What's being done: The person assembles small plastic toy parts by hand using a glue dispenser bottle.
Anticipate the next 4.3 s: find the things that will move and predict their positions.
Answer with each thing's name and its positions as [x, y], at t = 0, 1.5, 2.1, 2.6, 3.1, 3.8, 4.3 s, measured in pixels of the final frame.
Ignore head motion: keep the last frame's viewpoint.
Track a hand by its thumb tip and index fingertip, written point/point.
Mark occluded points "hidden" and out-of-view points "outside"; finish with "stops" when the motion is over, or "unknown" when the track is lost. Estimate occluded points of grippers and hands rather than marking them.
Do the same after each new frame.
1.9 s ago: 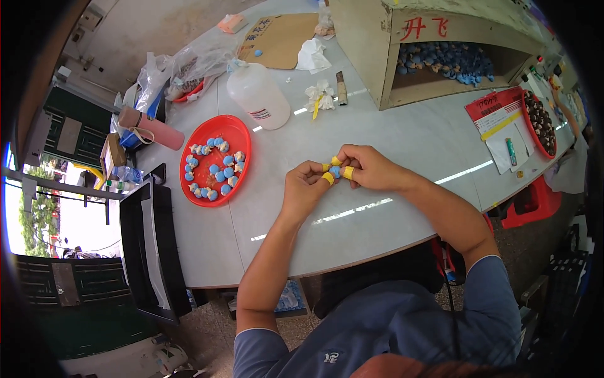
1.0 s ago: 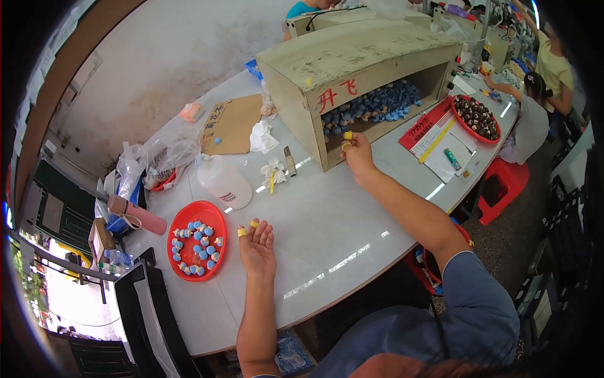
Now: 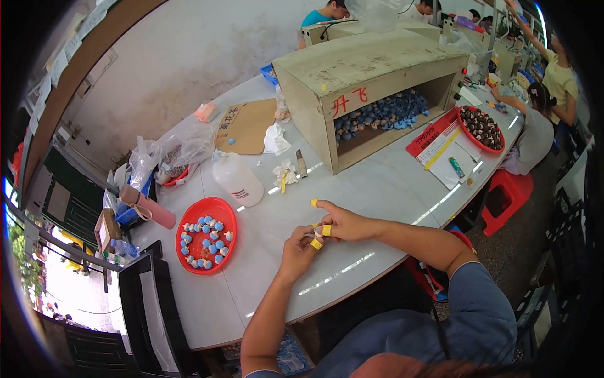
small blue-haired toy head: [318, 233] [319, 238] [327, 247] stops
small glue dispenser bottle: hidden [345, 226] [348, 241] [347, 248] stops
left hand: [321, 237]/[317, 226] [316, 240]/[318, 232] [327, 247]/[329, 241] [323, 246]/[326, 240] unknown
right hand: [321, 230]/[315, 204] [341, 232]/[336, 214] [338, 245]/[342, 236] [338, 249]/[340, 239] stops

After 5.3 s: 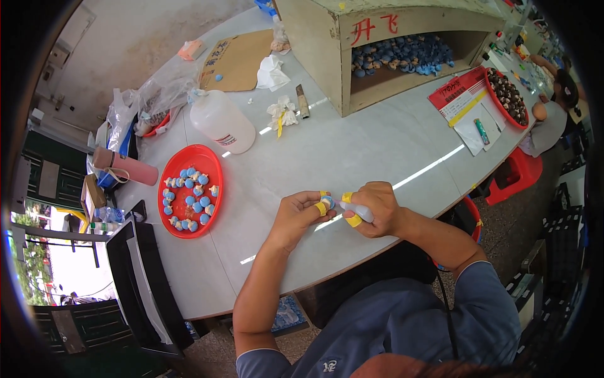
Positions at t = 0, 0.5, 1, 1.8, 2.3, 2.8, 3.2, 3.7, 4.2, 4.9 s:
small blue-haired toy head: [327, 202] [319, 197] [305, 193] [301, 186] [304, 187] [304, 177] [305, 182] [310, 178] stops
small glue dispenser bottle: [359, 211] [401, 186] [491, 154] hidden hidden hidden hidden hidden hidden hidden
left hand: [324, 203]/[329, 195] [318, 197]/[322, 190] [301, 193]/[306, 187] [299, 188]/[300, 182] [304, 188]/[303, 182] [306, 180]/[300, 174] [305, 182]/[300, 178] [301, 180]/[306, 177] [306, 182]/[309, 176] [301, 179]/[310, 182]
right hand: [347, 211]/[351, 200] [393, 192]/[398, 172] [483, 152]/[488, 152] [446, 111]/[450, 103] [420, 82]/[422, 70] [322, 168]/[311, 158] [318, 181]/[312, 168] [321, 177]/[313, 166] [322, 181]/[314, 171] [312, 184]/[318, 179]

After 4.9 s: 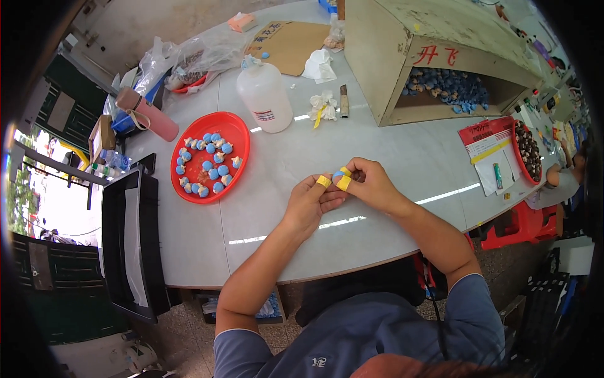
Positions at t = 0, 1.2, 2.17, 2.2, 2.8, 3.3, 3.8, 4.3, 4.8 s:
left hand: [328, 173]/[334, 179] [334, 184]/[335, 187] [324, 169]/[323, 167] [324, 170]/[323, 167] [327, 184]/[329, 178] stops

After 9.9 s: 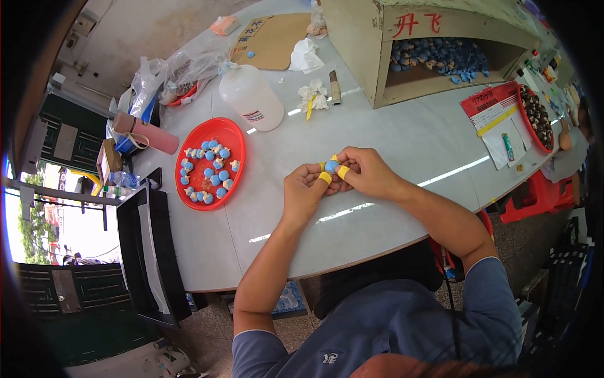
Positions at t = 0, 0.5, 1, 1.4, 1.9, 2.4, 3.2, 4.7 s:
left hand: [327, 172]/[329, 166] [328, 171]/[327, 164] [328, 170]/[328, 166] [329, 170]/[328, 166] [328, 170]/[326, 164] [329, 168]/[325, 162] [273, 156]/[295, 151] [310, 161]/[317, 154]
right hand: [339, 169]/[334, 166] [339, 169]/[332, 165] [340, 169]/[331, 165] [339, 168]/[331, 165] [339, 166]/[329, 160] [339, 167]/[331, 160] [400, 100]/[403, 89] [423, 98]/[424, 86]

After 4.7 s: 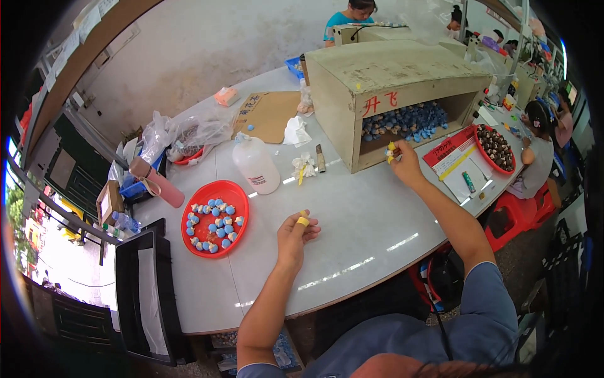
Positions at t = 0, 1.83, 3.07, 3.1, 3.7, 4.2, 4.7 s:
small glue dispenser bottle: hidden [357, 209] [354, 235] stops
small blue-haired toy head: [391, 154] [321, 228] [329, 234] stops
left hand: [304, 217]/[308, 212] [320, 231]/[320, 222] [328, 235]/[330, 229] stops
right hand: [393, 158]/[393, 148] [353, 216]/[349, 199] [345, 237]/[347, 229] stops

